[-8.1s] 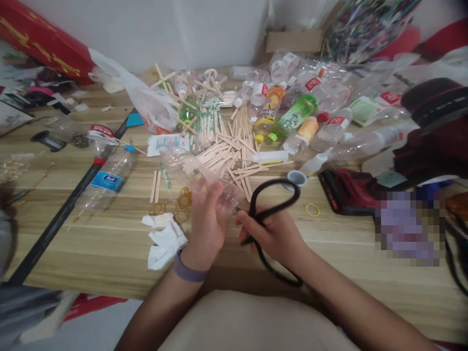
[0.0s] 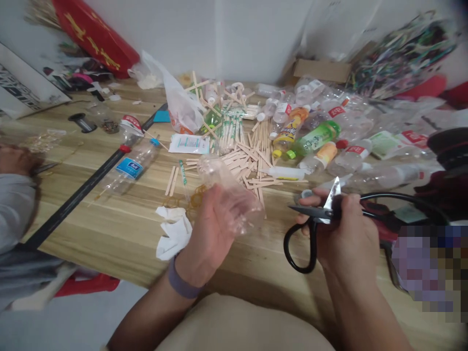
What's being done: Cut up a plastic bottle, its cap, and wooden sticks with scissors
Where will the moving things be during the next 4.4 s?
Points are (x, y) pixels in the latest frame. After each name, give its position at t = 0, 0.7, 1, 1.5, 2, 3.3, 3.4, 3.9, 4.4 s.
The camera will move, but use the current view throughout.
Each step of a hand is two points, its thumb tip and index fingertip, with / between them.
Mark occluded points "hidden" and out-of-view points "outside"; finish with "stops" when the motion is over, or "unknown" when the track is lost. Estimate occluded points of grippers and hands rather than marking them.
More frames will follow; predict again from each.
clear plastic bottle: (231, 195) (227, 203) (226, 206) (232, 208) (246, 215) (201, 188) (200, 188) (201, 192) (198, 193)
black scissors: (329, 219) (274, 198) (267, 193) (272, 198) (285, 212) (270, 234) (271, 234) (268, 230) (268, 231)
right hand: (346, 188)/(312, 192) (329, 197)/(314, 190) (277, 209)/(276, 216) (282, 235)/(259, 203) (279, 218)/(270, 197) (265, 252)/(258, 229) (265, 253)/(259, 231) (262, 248)/(257, 227) (263, 246)/(257, 226)

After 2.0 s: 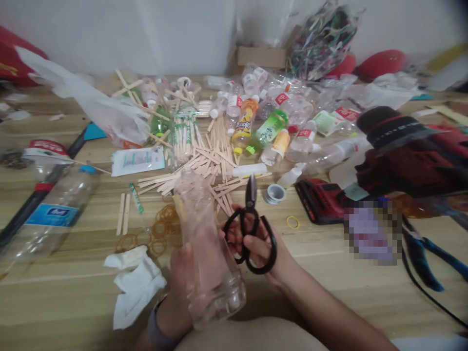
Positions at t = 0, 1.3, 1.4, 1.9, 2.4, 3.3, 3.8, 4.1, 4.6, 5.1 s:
clear plastic bottle: (206, 249) (149, 225) (147, 226) (150, 231) (145, 234) (117, 227) (111, 236) (117, 234) (105, 233) (108, 235)
black scissors: (250, 226) (239, 259) (239, 259) (235, 257) (234, 259) (227, 269) (227, 264) (234, 249) (222, 295) (229, 289)
left hand: (189, 241)/(217, 230) (135, 218)/(164, 210) (134, 219)/(163, 209) (147, 218)/(157, 219) (153, 219)/(162, 218) (150, 219)/(155, 223) (146, 221)/(156, 222) (154, 221)/(159, 224) (140, 230)/(145, 225) (137, 230)/(146, 224)
right hand: (243, 239)/(234, 210) (237, 281)/(225, 258) (238, 283)/(225, 261) (233, 281)/(222, 257) (233, 279)/(222, 256) (227, 261)/(207, 262) (224, 255)/(205, 257) (224, 269)/(211, 247) (230, 270)/(207, 280) (225, 306)/(205, 258)

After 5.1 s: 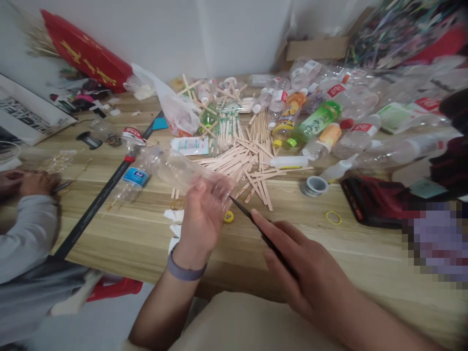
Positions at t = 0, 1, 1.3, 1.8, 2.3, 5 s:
clear plastic bottle: (189, 175) (203, 169) (188, 177) (195, 170) (189, 176) (181, 184)
black scissors: (267, 237) (271, 252) (281, 218) (272, 249) (270, 223) (276, 219)
left hand: (208, 175)/(208, 177) (218, 172)/(217, 173) (218, 174)/(214, 181) (215, 175)/(212, 175) (218, 177)/(207, 176) (213, 184)/(214, 186)
right hand: (263, 246)/(247, 214) (278, 230)/(239, 223) (274, 232)/(255, 212) (285, 233)/(253, 225) (270, 237)/(250, 206) (275, 233)/(250, 210)

